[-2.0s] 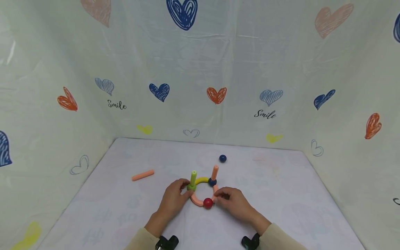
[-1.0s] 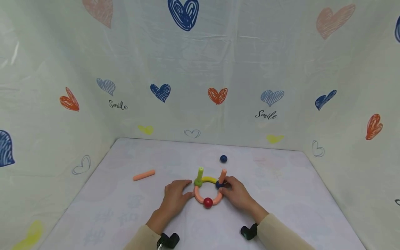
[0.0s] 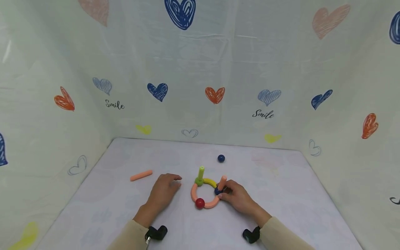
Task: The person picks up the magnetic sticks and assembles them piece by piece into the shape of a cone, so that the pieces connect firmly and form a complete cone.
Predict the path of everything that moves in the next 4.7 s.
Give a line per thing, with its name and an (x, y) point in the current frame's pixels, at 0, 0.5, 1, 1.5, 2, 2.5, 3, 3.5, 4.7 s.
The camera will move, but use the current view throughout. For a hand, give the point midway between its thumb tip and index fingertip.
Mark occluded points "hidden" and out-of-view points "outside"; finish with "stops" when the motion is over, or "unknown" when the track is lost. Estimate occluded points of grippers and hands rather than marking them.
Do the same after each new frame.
straight peach magnetic stick: (141, 175) (142, 175) (142, 175) (143, 173) (161, 171) (187, 184) (194, 188) (195, 190) (192, 188)
left hand: (177, 183) (142, 173) (137, 177) (138, 176) (157, 175) (185, 189) (193, 193) (195, 198) (192, 199)

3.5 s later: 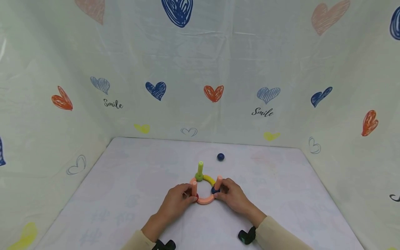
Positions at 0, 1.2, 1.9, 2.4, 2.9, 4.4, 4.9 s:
dark blue magnetic ball: (221, 157) (221, 157) (220, 157) (220, 157) (224, 155) (214, 159) (206, 162)
right hand: (213, 194) (216, 193) (220, 157) (219, 157) (221, 157) (210, 161) (202, 165)

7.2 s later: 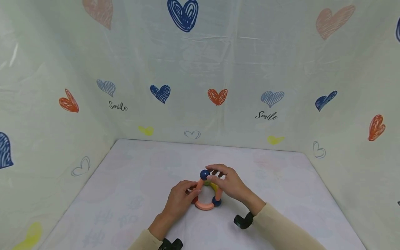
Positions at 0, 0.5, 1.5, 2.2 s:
left hand: (198, 190) (200, 178) (207, 177) (197, 199)
right hand: (204, 175) (217, 186) (209, 193) (215, 193)

